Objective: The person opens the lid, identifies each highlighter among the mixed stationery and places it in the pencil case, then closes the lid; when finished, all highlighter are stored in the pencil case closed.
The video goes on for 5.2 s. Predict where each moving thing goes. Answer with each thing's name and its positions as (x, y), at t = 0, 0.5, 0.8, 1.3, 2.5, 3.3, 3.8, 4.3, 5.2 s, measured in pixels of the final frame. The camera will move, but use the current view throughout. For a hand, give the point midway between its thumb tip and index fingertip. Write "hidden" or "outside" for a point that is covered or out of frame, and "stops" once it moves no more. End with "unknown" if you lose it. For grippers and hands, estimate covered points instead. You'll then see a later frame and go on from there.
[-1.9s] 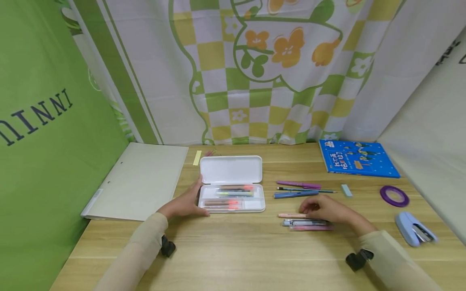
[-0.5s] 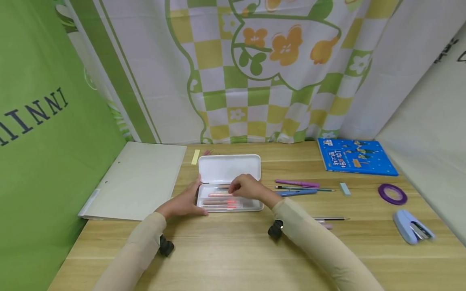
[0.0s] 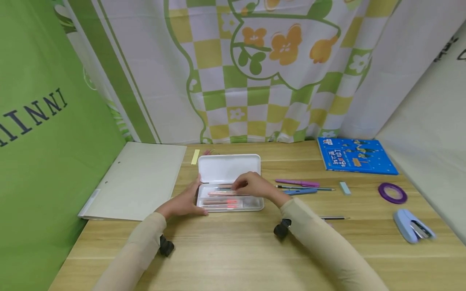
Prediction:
pale blue-gray highlighter: (302, 221) (302, 221) (302, 221) (303, 221) (266, 198) (223, 201) stops
right hand: (238, 190) (278, 195) (299, 211) (305, 218) (269, 197) (226, 200) (229, 197) (268, 201) (305, 223)

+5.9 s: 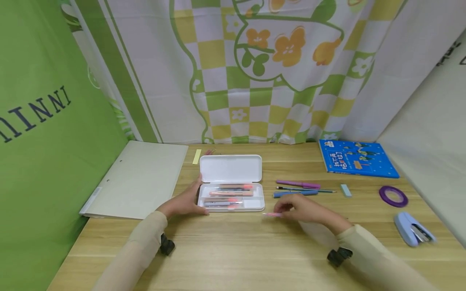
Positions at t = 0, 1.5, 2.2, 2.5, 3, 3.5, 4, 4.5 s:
pink highlighter: (283, 214) (223, 203) (224, 205) (224, 205) (224, 205) (224, 205) (224, 205) hidden
right hand: (280, 214) (223, 200) (266, 181) (272, 176) (263, 167) (264, 165) (260, 187) (258, 193)

